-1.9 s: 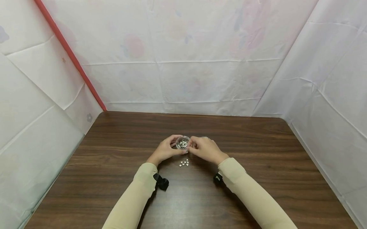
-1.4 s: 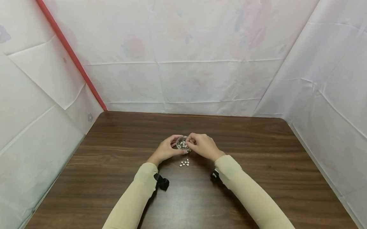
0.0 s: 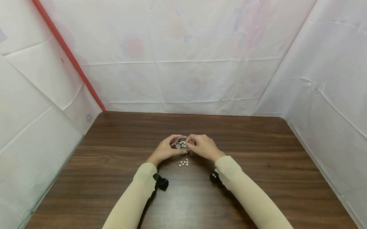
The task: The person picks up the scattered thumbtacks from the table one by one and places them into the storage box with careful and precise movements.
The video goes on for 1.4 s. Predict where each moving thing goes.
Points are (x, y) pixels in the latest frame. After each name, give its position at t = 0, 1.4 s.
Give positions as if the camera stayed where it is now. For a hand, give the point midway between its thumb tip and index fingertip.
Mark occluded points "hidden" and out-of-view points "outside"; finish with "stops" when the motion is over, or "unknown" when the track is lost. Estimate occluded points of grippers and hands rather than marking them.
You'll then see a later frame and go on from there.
right hand: (182, 145) (181, 162)

